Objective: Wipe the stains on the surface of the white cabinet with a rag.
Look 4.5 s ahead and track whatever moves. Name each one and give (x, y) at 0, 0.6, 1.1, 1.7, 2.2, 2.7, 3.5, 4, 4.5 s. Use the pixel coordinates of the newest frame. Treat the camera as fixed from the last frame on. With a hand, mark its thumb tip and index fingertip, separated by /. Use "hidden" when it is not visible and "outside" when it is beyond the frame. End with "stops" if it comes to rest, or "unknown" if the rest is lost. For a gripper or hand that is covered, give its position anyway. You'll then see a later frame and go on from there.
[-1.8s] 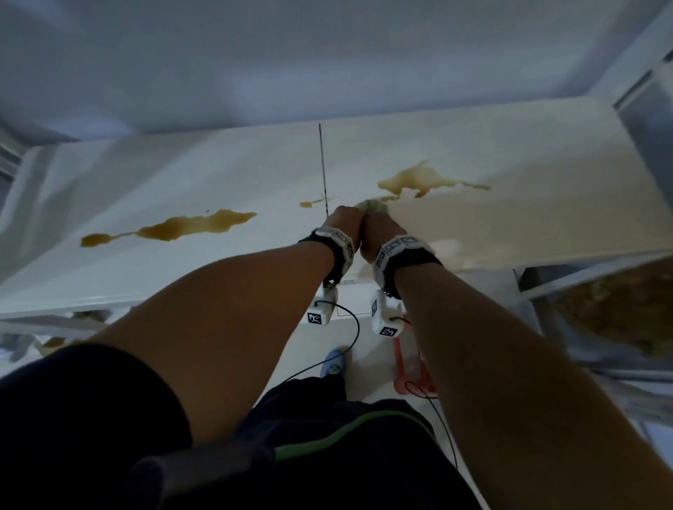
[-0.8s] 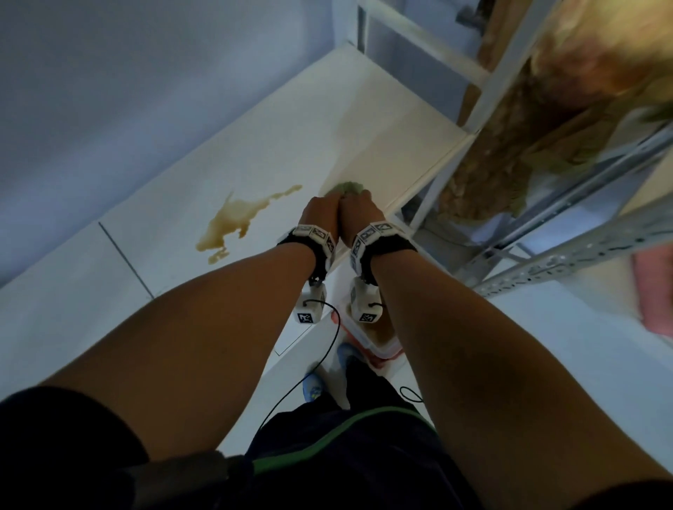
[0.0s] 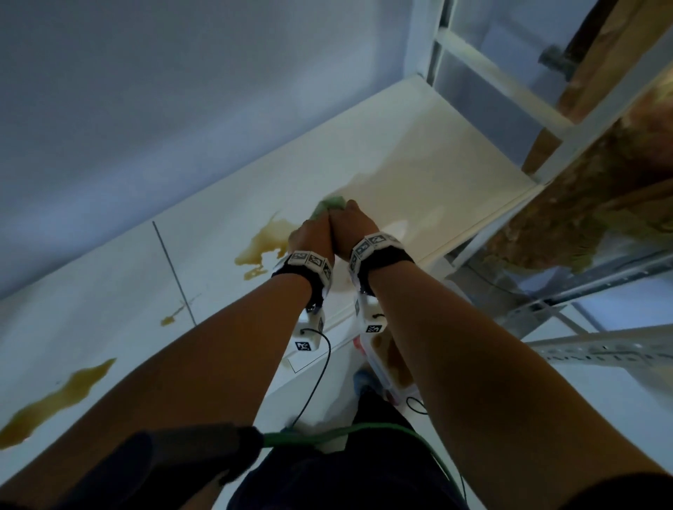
light green rag: (331, 205) (216, 270) (117, 331) outside outside outside outside outside (95, 402)
left hand: (326, 229)/(328, 217) (207, 296)/(210, 288) (107, 362)/(115, 346) outside/(3, 424) outside outside outside outside (50, 400)/(56, 396)
right hand: (339, 224)/(335, 223) (218, 294)/(222, 291) (120, 353)/(132, 345) (12, 427)/(27, 422) outside outside outside outside (74, 368)/(75, 339)

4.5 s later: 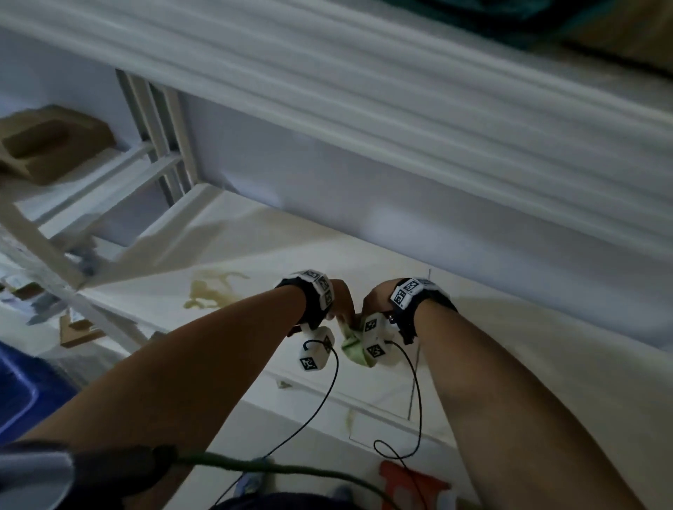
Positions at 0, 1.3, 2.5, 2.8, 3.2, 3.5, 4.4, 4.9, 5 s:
light green rag: (355, 345) (400, 374) (502, 391) (442, 369) (310, 334) (232, 308) (185, 279) (204, 256) (205, 254)
left hand: (352, 322)/(341, 318) (400, 370)/(389, 365) (495, 396)/(491, 391) (431, 376)/(429, 372) (296, 343)/(297, 341) (217, 320)/(220, 321) (174, 285)/(175, 286) (195, 259)/(197, 265) (196, 258)/(197, 265)
right hand: (372, 318)/(373, 299) (403, 383)/(400, 372) (500, 418)/(491, 399) (445, 396)/(434, 378) (312, 357)/(302, 351) (231, 333)/(226, 329) (184, 295)/(179, 293) (202, 267)/(200, 267) (204, 266)/(202, 265)

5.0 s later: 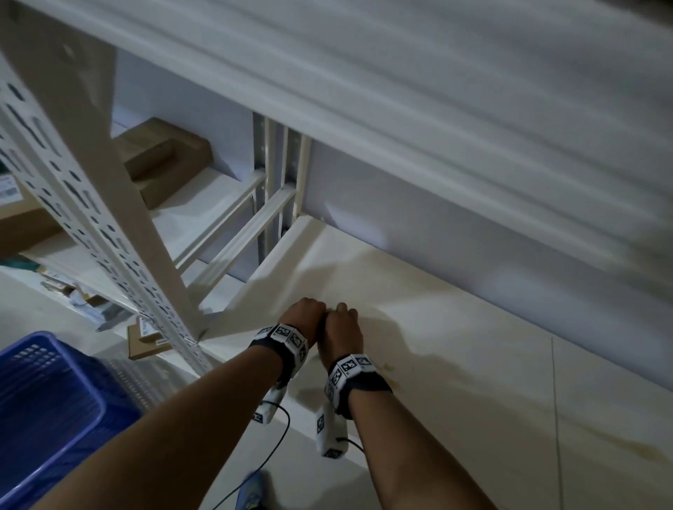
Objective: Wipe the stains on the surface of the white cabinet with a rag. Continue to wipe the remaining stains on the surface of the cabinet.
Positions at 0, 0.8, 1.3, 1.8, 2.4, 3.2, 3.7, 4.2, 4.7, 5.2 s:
light green rag: (329, 311) (340, 337) (386, 380) (432, 406) (442, 387) (338, 341) (254, 328) (321, 356) (462, 406) (565, 455)
left hand: (320, 315)/(318, 321) (331, 343)/(329, 349) (378, 391)/(379, 400) (424, 420)/(423, 428) (435, 399)/(431, 405) (328, 347)/(325, 354) (242, 337)/(243, 340) (308, 362)/(305, 374) (445, 412)/(440, 421) (545, 457)/(542, 466)
right hand: (331, 327)/(325, 324) (347, 354)/(338, 346) (396, 395)/(384, 393) (443, 421)/(431, 422) (445, 401)/(437, 405) (339, 351)/(333, 349) (256, 346)/(250, 340) (326, 374)/(317, 362) (470, 429)/(460, 418) (569, 488)/(558, 468)

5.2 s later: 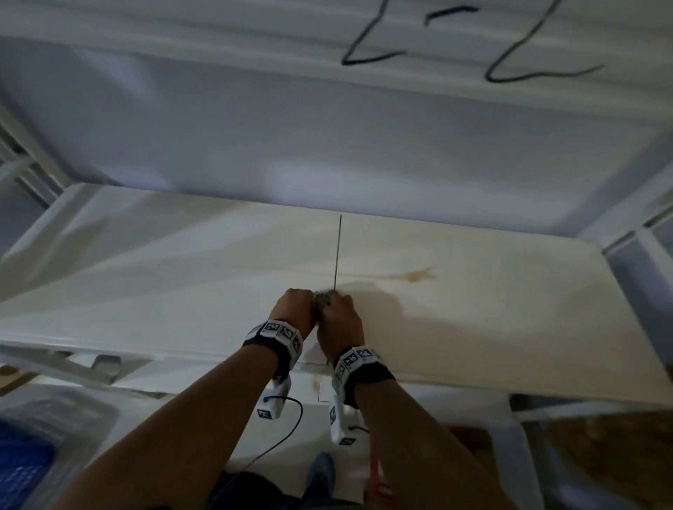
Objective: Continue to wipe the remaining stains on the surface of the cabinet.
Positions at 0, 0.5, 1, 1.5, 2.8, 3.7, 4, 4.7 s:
light green rag: (323, 300) (335, 301) (381, 314) (398, 312) (452, 308) (448, 264) (404, 259) (225, 252)
left hand: (309, 308)/(308, 316) (325, 304)/(324, 308) (378, 307)/(374, 300) (389, 307)/(391, 304) (436, 317)/(436, 321) (430, 283)/(441, 268) (390, 278)/(397, 268) (204, 272)/(221, 262)
right hand: (326, 324)/(315, 312) (335, 301)/(335, 312) (387, 315)/(390, 305) (382, 338)/(396, 309) (442, 332)/(441, 322) (434, 290)/(441, 272) (392, 280)/(399, 266) (210, 276)/(220, 269)

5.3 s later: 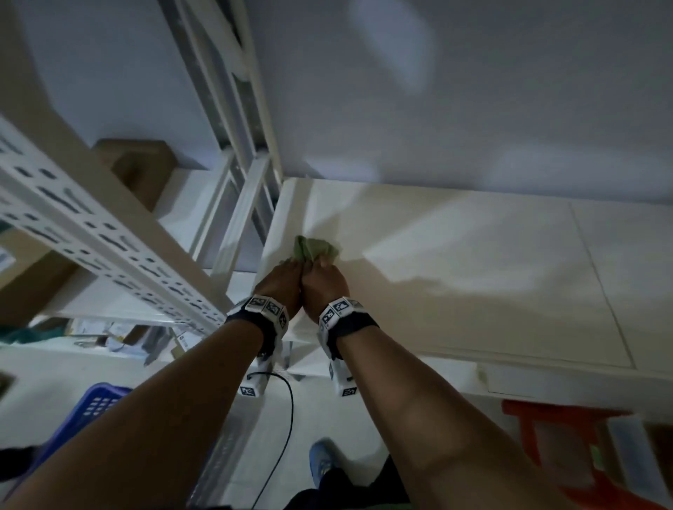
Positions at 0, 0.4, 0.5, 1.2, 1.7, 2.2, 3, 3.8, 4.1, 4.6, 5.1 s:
light green rag: (312, 250) (305, 261) (309, 262) (550, 287) outside outside (310, 297) (382, 306) (534, 309) outside outside
left hand: (303, 277)/(308, 263) (300, 291)/(300, 270) (302, 292)/(302, 269) (556, 314)/(545, 299) outside outside (302, 330)/(306, 317) (374, 338)/(375, 328) (517, 347)/(517, 328) outside outside
right hand: (309, 278)/(311, 268) (305, 289)/(306, 277) (310, 289)/(310, 276) (554, 341)/(551, 329) outside outside (315, 331)/(313, 333) (398, 339)/(388, 332) (552, 343)/(534, 335) outside outside

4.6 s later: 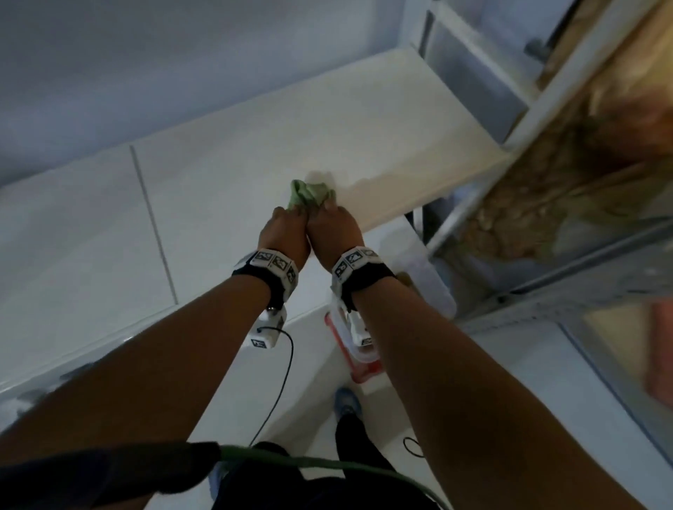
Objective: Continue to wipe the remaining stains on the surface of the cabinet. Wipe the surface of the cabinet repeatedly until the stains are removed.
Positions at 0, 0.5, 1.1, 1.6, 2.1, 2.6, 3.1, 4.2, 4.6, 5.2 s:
light green rag: (309, 195) (394, 177) (233, 214) outside outside outside outside (53, 227) (100, 251) (30, 300)
left hand: (298, 231)/(303, 223) (376, 209)/(380, 202) (225, 247)/(231, 243) outside outside outside outside (61, 259)/(68, 255) (106, 282)/(114, 280) (25, 332)/(45, 327)
right hand: (318, 231)/(315, 228) (394, 205)/(389, 210) (234, 245)/(242, 252) outside outside outside outside (81, 252)/(89, 242) (120, 282)/(129, 273) (51, 333)/(60, 321)

